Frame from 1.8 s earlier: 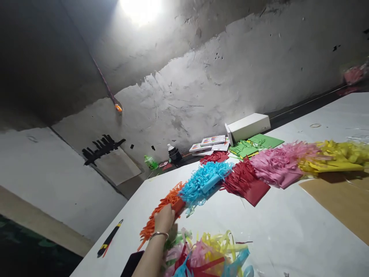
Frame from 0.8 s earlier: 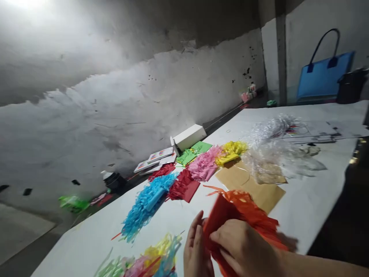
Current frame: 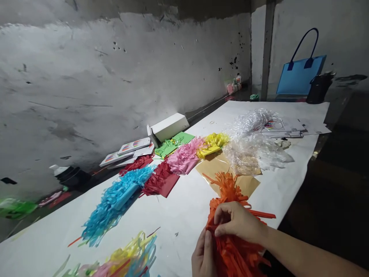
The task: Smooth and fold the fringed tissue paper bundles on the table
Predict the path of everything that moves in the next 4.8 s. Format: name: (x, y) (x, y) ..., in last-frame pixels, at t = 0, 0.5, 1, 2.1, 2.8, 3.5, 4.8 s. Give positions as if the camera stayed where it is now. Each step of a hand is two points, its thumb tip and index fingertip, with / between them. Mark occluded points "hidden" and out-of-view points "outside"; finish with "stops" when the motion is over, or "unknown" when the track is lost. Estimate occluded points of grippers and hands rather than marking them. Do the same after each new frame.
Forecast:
left hand: (207, 231)/(211, 225) (209, 233)/(210, 226) (213, 232)/(213, 226) (215, 229)/(216, 225) (217, 230)/(218, 225) (218, 231)/(219, 226) (222, 230)/(220, 228)
right hand: (216, 234)/(216, 226) (222, 234)/(216, 237) (221, 233)/(223, 236) (220, 232)/(221, 233) (223, 233)/(222, 233) (224, 236)/(224, 235) (230, 234)/(231, 238)

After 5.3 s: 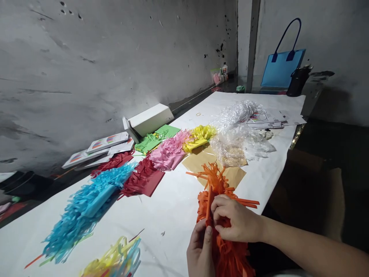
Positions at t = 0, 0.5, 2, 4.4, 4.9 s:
folded stack of orange fringed tissue paper: (221, 219) (221, 219) (220, 216) outside outside
left hand: (208, 226)/(208, 222) (210, 226)/(209, 222) (211, 222)/(210, 217) outside outside
right hand: (219, 228)/(220, 229) (218, 229)/(220, 232) (220, 223)/(214, 215) unknown

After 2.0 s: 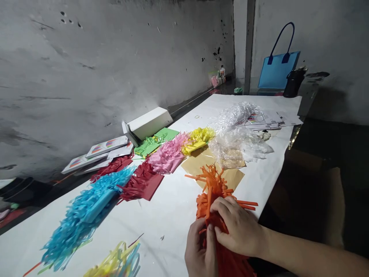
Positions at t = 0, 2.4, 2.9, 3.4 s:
folded stack of orange fringed tissue paper: (219, 219) outside outside (23, 272)
left hand: (210, 226)/(209, 220) outside outside (88, 228)/(92, 213)

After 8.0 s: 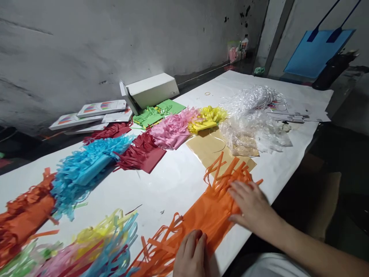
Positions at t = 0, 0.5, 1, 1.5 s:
right hand: (230, 208)/(228, 192) (215, 216)/(211, 220) (210, 197)/(207, 200) (208, 213)/(209, 219)

